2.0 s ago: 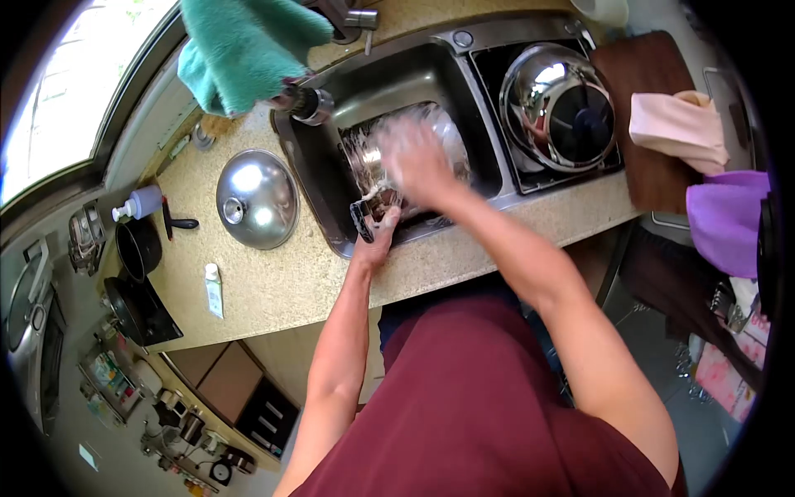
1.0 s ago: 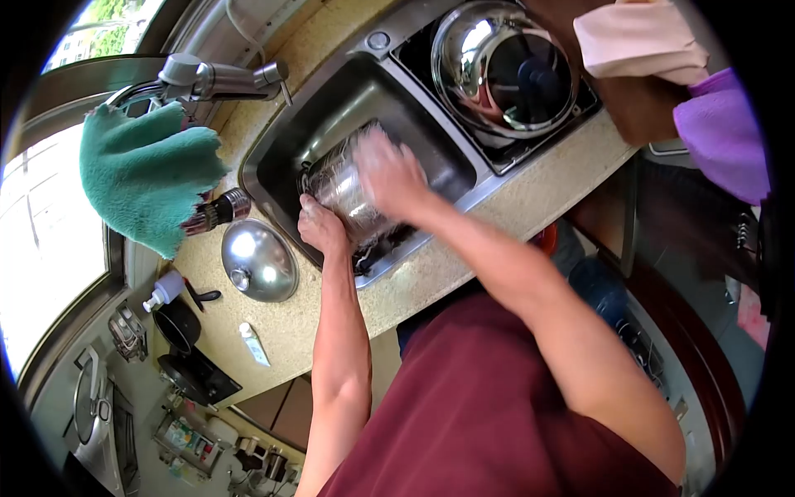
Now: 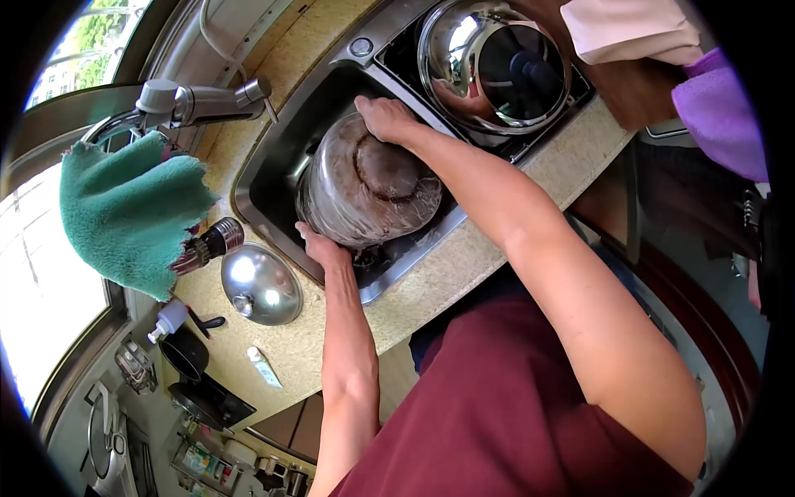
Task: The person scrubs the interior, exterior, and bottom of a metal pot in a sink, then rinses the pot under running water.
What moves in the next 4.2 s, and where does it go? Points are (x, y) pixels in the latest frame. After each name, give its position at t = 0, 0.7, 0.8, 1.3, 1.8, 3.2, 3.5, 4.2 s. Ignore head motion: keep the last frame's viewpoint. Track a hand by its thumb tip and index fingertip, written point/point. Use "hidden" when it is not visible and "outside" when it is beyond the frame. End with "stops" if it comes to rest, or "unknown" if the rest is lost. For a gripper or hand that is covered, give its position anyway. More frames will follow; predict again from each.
stainless steel pot: (370, 180) (347, 194) (349, 191) (346, 188) (345, 188) (339, 196) stops
small grey scouring pad: hidden (333, 184) (332, 177) (335, 130) (304, 138) (353, 175) (356, 171) (330, 169)
left hand: (299, 221)/(316, 207) (300, 213)/(290, 203) (302, 210)/(289, 202) (327, 198)/(297, 187) (350, 189)/(308, 179) (358, 200)/(299, 193) stops
right hand: (355, 101)/(361, 116) (341, 223)/(329, 195) (330, 218)/(320, 192) (353, 169)/(346, 145) (324, 161)/(322, 146) (360, 188)/(337, 174) (371, 190)/(349, 179) (325, 174)/(324, 160)

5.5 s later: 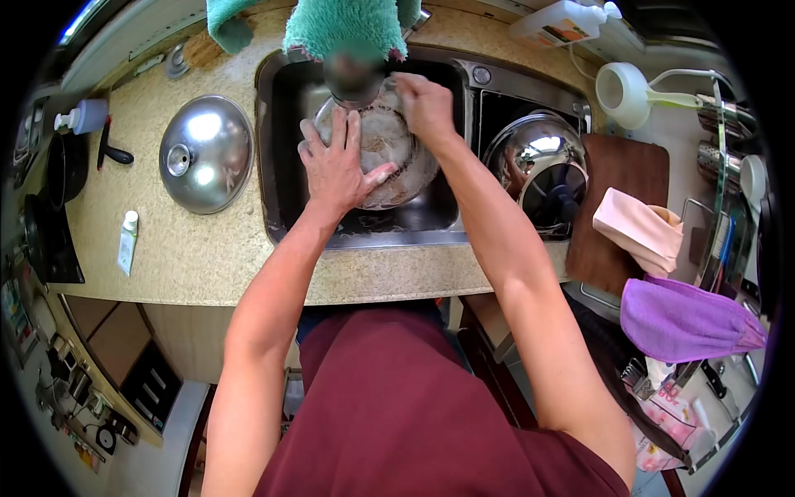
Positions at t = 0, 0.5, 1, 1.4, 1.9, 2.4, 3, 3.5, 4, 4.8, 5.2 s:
stainless steel pot: (378, 143) (371, 143) (371, 142) (362, 146) (367, 144) (372, 142) (371, 143) (365, 144) (365, 145) (374, 139) (376, 141)
small grey scouring pad: (400, 87) (368, 99) (334, 114) (365, 88) (345, 102) (313, 119) (346, 128) (374, 96) (376, 91) hidden hidden
left hand: (388, 167)/(354, 114) (385, 165)/(342, 115) (374, 162)/(308, 129) (370, 159)/(297, 138) (371, 163)/(302, 139) stops
right hand: (408, 88)/(405, 80) (381, 88)/(378, 85) (345, 120)/(333, 112) (359, 92)/(360, 97) (336, 107)/(338, 109) (326, 122)/(323, 117) (347, 117)/(358, 119) (363, 95)/(370, 98) (357, 93)/(361, 95) (332, 111)/(339, 105) (353, 118)/(357, 119)

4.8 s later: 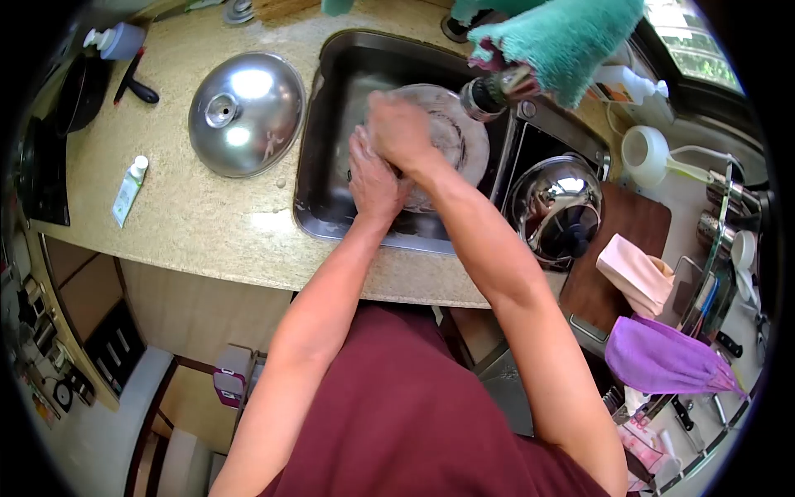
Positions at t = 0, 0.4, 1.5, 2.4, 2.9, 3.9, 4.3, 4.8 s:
small grey scouring pad: hidden hidden hidden (478, 151) (384, 171) (387, 195) (441, 208) (495, 142)
left hand: (424, 165)/(359, 126) (424, 165)/(360, 127) (426, 164)/(361, 125) (415, 145)/(363, 123) (410, 142)/(376, 146) (414, 143)/(394, 120) stops
right hand: (396, 105)/(403, 101) (411, 118)/(412, 119) (454, 129)/(450, 122) (473, 158)/(473, 155) (403, 176)/(402, 178) (391, 202)/(395, 201) (445, 202)/(451, 201) (492, 150)/(500, 139)

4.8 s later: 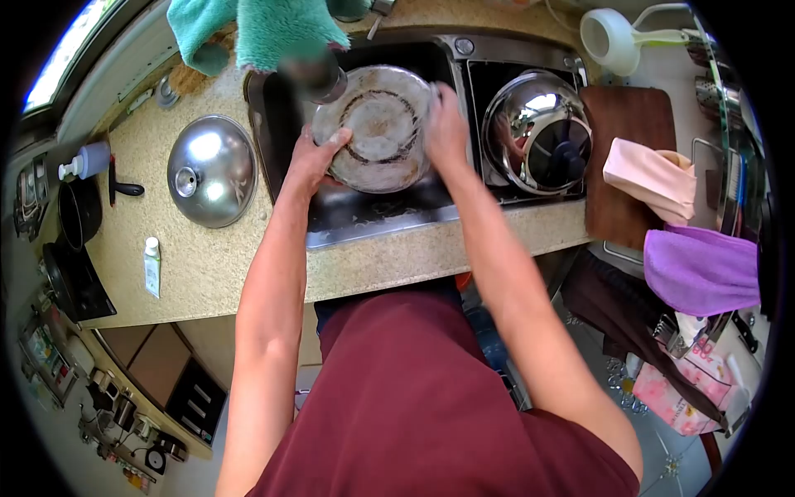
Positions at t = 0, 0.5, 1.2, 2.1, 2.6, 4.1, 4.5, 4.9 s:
stainless steel pot: (378, 129) (385, 133) (395, 129) (386, 130) (371, 122) (353, 127) (367, 131) (367, 131)
small grey scouring pad: (434, 96) (386, 113) (321, 143) (328, 175) (371, 184) (367, 130) (322, 155) (307, 177)
left hand: (350, 130)/(328, 119) (354, 136)/(321, 123) (383, 164)/(332, 162) (321, 156)/(333, 146) (318, 99)/(304, 94) (318, 126)/(309, 110) (317, 153)/(322, 137) (302, 175)/(302, 166)
right hand: (432, 104)/(439, 90) (361, 88)/(358, 83) (334, 149)/(328, 141) (354, 191)/(333, 184) (401, 200)/(376, 193) (375, 128)/(367, 106) (334, 150)/(325, 131) (379, 65)/(375, 73)

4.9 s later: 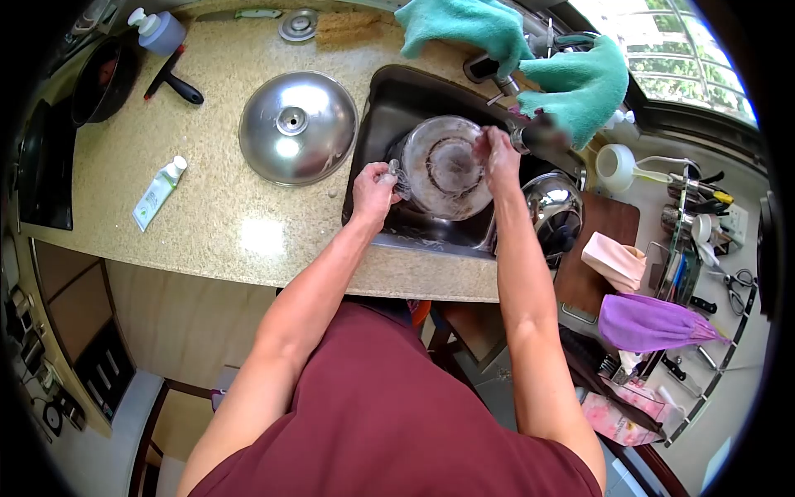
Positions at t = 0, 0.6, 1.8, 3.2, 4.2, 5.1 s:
stainless steel pot: (445, 168) (445, 168) (442, 170) (418, 153) (436, 162) (434, 165)
small grey scouring pad: (395, 179) (389, 170) (375, 179) hidden hidden hidden
left hand: (393, 176)/(393, 169) (389, 171)/(383, 163) (368, 183)/(367, 173) (456, 134)/(458, 118) (454, 148)/(455, 121) (444, 140)/(441, 121)
right hand: (489, 128)/(480, 131) (477, 102)/(473, 107) (438, 131)/(441, 139) (467, 142)/(469, 127) (466, 122)/(466, 112) (456, 124)/(461, 111)

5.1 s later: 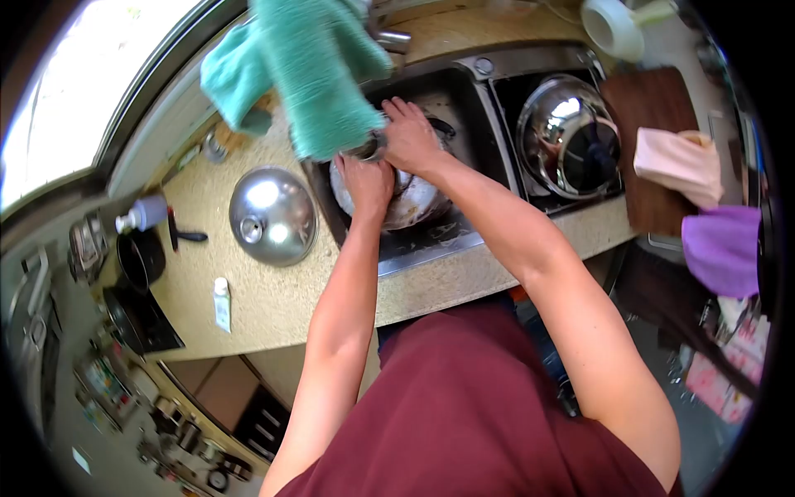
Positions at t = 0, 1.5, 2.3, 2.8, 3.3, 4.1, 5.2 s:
stainless steel pot: (391, 176) (406, 177) (413, 185) (395, 185) (417, 186) (449, 177) (460, 177)
left hand: (383, 147)/(370, 129) (345, 164)/(359, 176) (359, 175)/(370, 189) (340, 184)/(354, 194) (378, 185)/(384, 195) (390, 116)/(397, 118) (401, 142)/(389, 138)
right hand: (379, 126)/(375, 109) (378, 149)/(379, 137) (365, 136)/(368, 136) (376, 152)/(380, 132) (342, 148)/(343, 135) (393, 157)/(389, 135) (406, 169)/(406, 149)

